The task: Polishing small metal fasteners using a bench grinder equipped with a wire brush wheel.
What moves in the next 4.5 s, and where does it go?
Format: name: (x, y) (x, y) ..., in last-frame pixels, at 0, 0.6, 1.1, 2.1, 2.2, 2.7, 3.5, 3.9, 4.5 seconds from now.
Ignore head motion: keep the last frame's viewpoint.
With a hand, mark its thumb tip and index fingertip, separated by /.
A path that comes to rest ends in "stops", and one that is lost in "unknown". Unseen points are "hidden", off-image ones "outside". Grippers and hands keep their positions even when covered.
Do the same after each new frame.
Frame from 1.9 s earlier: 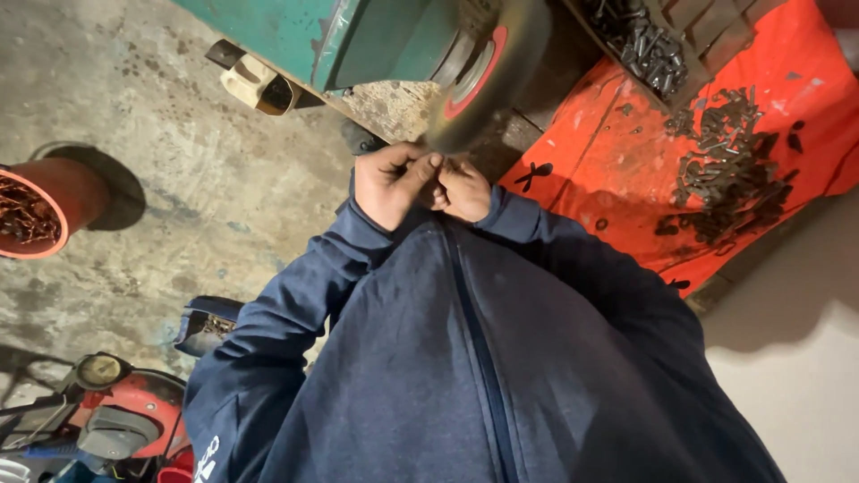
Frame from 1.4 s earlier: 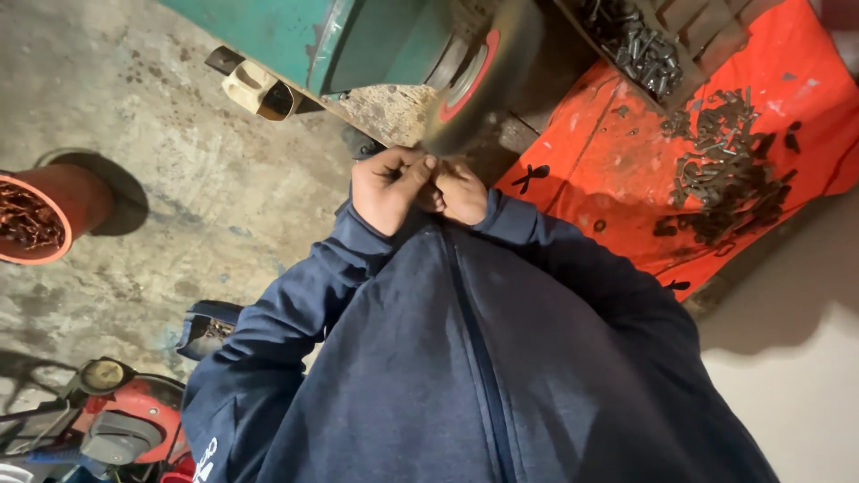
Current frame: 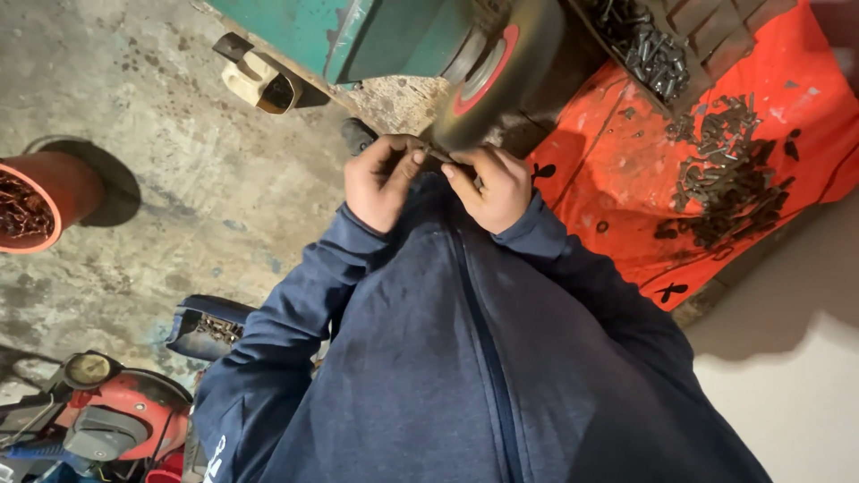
small metal bolt: (440, 157) (438, 143) (438, 146) (434, 143) stops
left hand: (419, 157)/(419, 148) (414, 154)/(425, 119) (413, 161)/(427, 127) (425, 148)/(424, 128) (423, 146)/(424, 130) (420, 147)/(418, 135) (423, 148)/(417, 141) stops
right hand: (447, 164)/(456, 153) (456, 151)/(459, 142) (459, 152)/(451, 160) (461, 146)/(442, 162) (463, 146)/(443, 162) (462, 149)/(447, 163) (454, 152)/(449, 149) (457, 153)/(442, 167) (462, 148)/(447, 166)

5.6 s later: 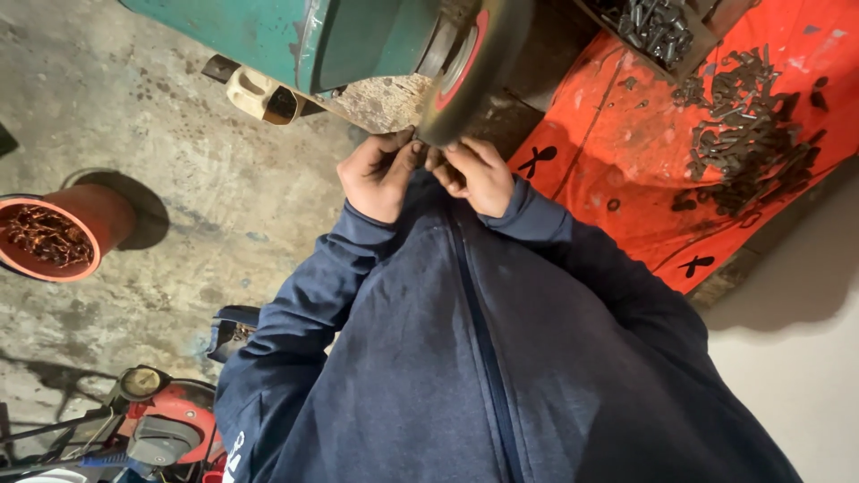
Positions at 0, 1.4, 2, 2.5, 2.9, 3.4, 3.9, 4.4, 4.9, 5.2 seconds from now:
small metal bolt: (421, 138) (422, 139) (426, 146) (449, 181) (446, 188) (455, 196) (441, 168) (436, 147) stops
left hand: (414, 145)/(409, 137) (416, 151)/(410, 148) (418, 159)/(412, 158) (405, 194)/(408, 192) (408, 191)/(423, 181) (443, 205)/(441, 185) (426, 180)/(420, 175) (421, 154)/(422, 144) (422, 147)/(426, 142) (425, 147)/(425, 143)
right hand: (451, 143)/(436, 153) (456, 133)/(442, 149) (457, 130)/(450, 150) (474, 165)/(474, 186) (469, 178)/(462, 196) (452, 205)/(452, 212) (450, 171)/(450, 166) (447, 152)/(443, 158) (456, 137)/(448, 161) (457, 130)/(454, 160)

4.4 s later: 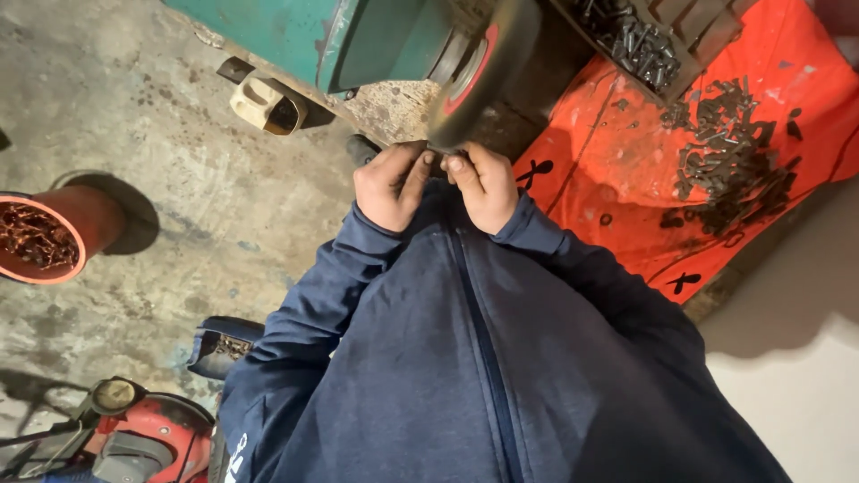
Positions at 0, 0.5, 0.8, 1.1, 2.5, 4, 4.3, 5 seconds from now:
left hand: (427, 157)/(429, 148) (428, 151)/(431, 147) (431, 151)/(431, 148) (431, 148)/(432, 148) (435, 154)/(434, 151) (437, 155)/(434, 151) (439, 156)/(436, 151) (441, 156)/(447, 155)
right hand: (452, 157)/(447, 163) (460, 144)/(451, 167) (461, 138)/(457, 167) (462, 136)/(467, 166) (448, 153)/(451, 141) (462, 140)/(449, 153) (464, 140)/(472, 167) (450, 157)/(460, 143)

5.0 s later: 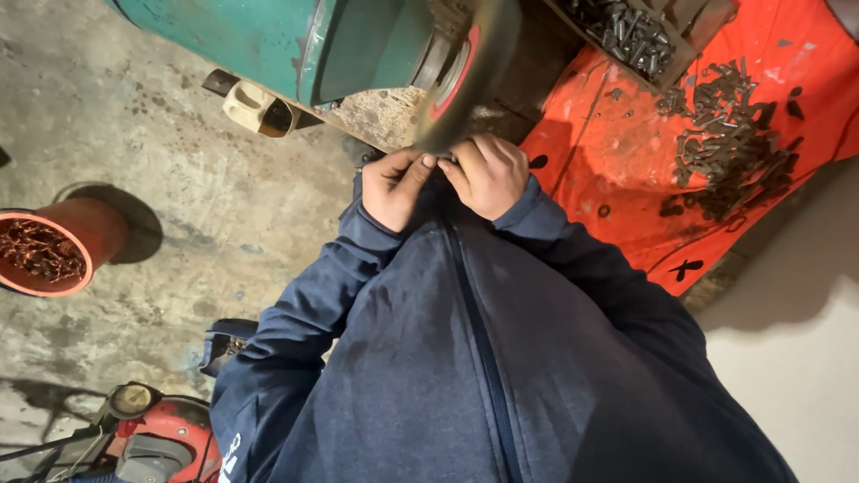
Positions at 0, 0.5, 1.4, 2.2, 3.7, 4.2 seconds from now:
left hand: (430, 160)/(438, 158) (430, 158)/(430, 157) (428, 160)/(430, 159) (428, 172)/(430, 173) (574, 204)/(558, 217) (576, 213)/(565, 214)
right hand: (440, 160)/(449, 146) (443, 163)/(438, 152) (434, 165)/(426, 167) (431, 175)/(427, 173) (750, 150)/(758, 138) (746, 155)/(747, 146)

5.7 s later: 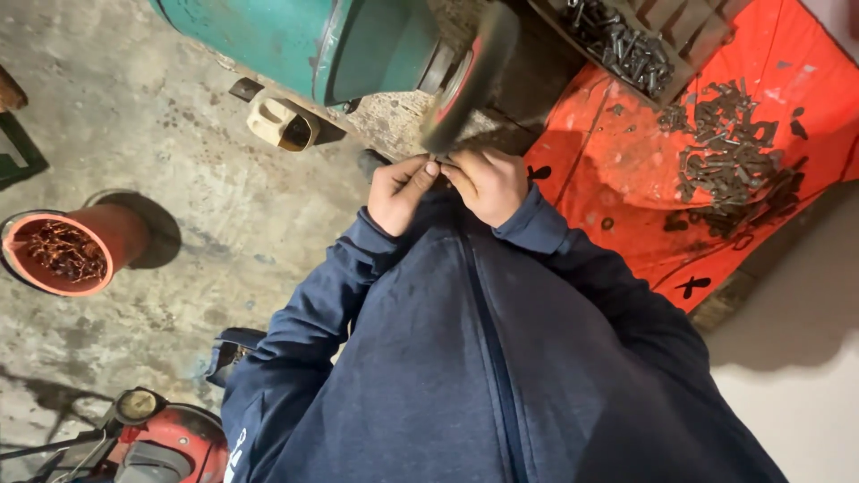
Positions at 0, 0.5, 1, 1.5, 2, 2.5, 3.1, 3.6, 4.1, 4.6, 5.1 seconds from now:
left hand: (433, 167)/(443, 173) (434, 163)/(442, 171) (431, 159)/(431, 165) (432, 159)/(433, 164) (428, 161)/(429, 158) (429, 159)/(430, 156) (434, 159)/(432, 157) (433, 168)/(444, 170) (434, 157)/(440, 160) (437, 156)/(437, 157) (430, 158)/(432, 150)
right hand: (444, 163)/(446, 154) (443, 161)/(443, 146) (441, 159)/(434, 162) (446, 154)/(444, 176) (448, 152)/(438, 169) (449, 150)/(444, 167) (452, 146)/(468, 172) (437, 168)/(446, 177) (444, 153)/(441, 151) (454, 145)/(446, 159) (440, 156)/(426, 154)

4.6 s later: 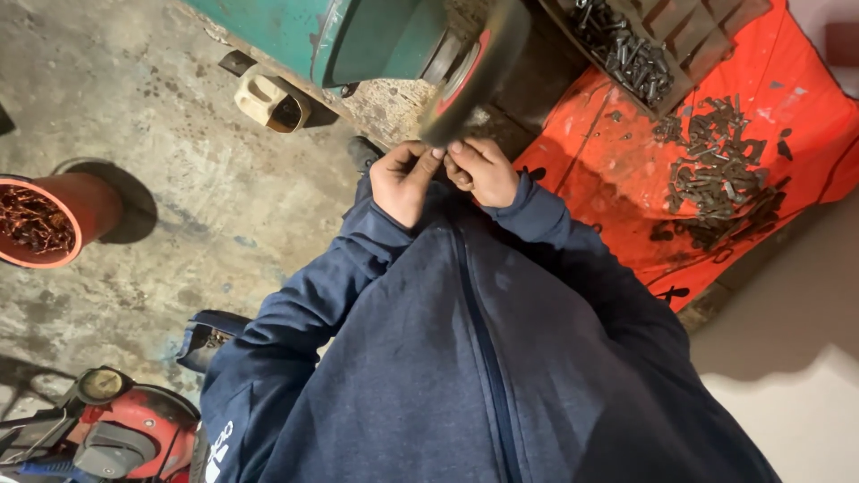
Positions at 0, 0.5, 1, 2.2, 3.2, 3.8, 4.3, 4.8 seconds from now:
small metal bolt: (444, 148) (438, 149) (439, 149) (425, 153) (419, 143) stops
left hand: (437, 154)/(437, 155) (431, 155)/(433, 148) (431, 157)/(430, 155) (411, 164)/(415, 138) (416, 150)/(408, 136) stops
right hand: (455, 144)/(446, 158) (440, 154)/(425, 151) (443, 154)/(426, 160) (437, 163)/(434, 154) (443, 152)/(428, 166) (447, 151)/(434, 169) (451, 145)/(437, 165) (453, 146)/(447, 171)

